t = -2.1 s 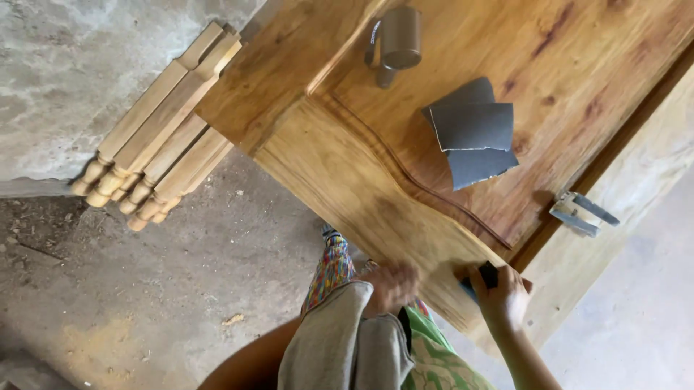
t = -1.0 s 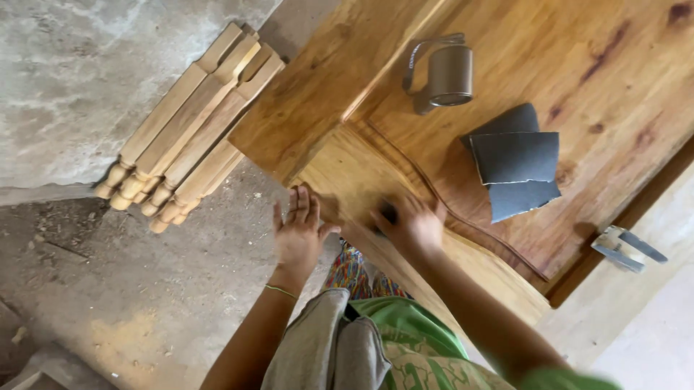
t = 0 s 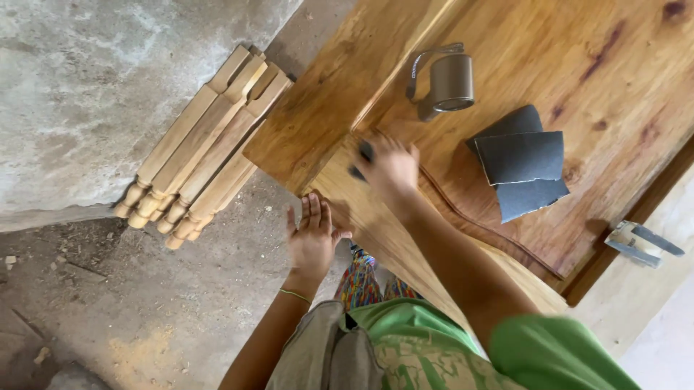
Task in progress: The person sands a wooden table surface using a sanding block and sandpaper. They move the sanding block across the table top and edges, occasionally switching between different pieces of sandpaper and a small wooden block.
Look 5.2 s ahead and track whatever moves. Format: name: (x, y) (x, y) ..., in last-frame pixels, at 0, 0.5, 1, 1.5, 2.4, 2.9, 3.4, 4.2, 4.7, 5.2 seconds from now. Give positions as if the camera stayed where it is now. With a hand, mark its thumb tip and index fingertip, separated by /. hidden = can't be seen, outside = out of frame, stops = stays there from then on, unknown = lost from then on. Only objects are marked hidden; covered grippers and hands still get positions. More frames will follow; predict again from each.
dark sanding block: (363, 158) (492, 263) (339, 163) (540, 305) (558, 306) (481, 243) (437, 222) (443, 228) (475, 290) (539, 358)
left hand: (354, 232)/(323, 202) (350, 233)/(326, 203) (349, 234)/(323, 203) (347, 235)/(326, 204) (332, 226)/(316, 202) (324, 225)/(315, 199) (330, 222)/(322, 208) (324, 223)/(309, 198) stops
right hand: (351, 158)/(374, 154) (474, 256)/(497, 256) (329, 165)/(347, 153) (521, 287)/(546, 301) (547, 286)/(568, 300) (472, 238)/(490, 241) (441, 219)/(455, 223) (437, 233)/(457, 224) (470, 289)/(489, 283) (518, 344)/(533, 338)

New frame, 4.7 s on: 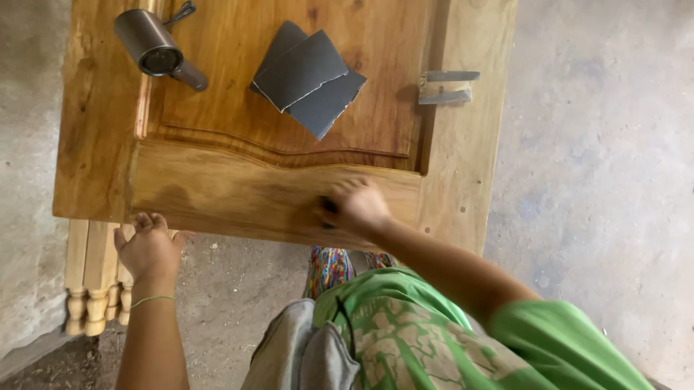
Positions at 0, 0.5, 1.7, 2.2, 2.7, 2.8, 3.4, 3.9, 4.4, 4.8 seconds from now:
dark sanding block: (329, 209) (403, 234) (294, 222) (263, 232) (382, 236) (320, 225) (381, 215) (323, 189) (256, 173) (388, 200)
left hand: (183, 233)/(156, 218) (190, 230)/(154, 218) (186, 235)/(159, 216) (184, 234)/(159, 215) (185, 235)/(158, 215) (187, 235)/(158, 216) (189, 233)/(160, 214) (187, 235)/(157, 216) (189, 237)/(157, 218) (256, 135)/(260, 141)
right hand: (322, 211)/(339, 197) (382, 233)/(390, 220) (286, 230)/(294, 208) (258, 240)/(267, 221) (365, 238)/(381, 226) (309, 232)/(316, 215) (364, 216)/(384, 206) (316, 194)/(327, 179) (248, 173)/(263, 158) (376, 199)/(399, 192)

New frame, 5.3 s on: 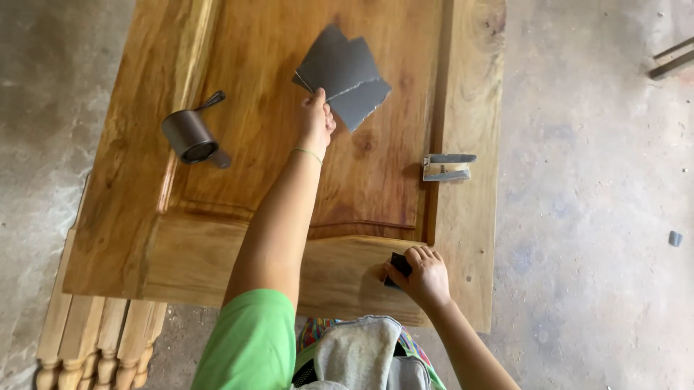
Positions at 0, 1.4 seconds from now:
gray sandpaper sheets: (343, 76) (470, 160)
left hand: (319, 88)/(322, 101) (446, 164)/(440, 165)
right hand: (385, 268)/(408, 263) (405, 262)/(403, 247)

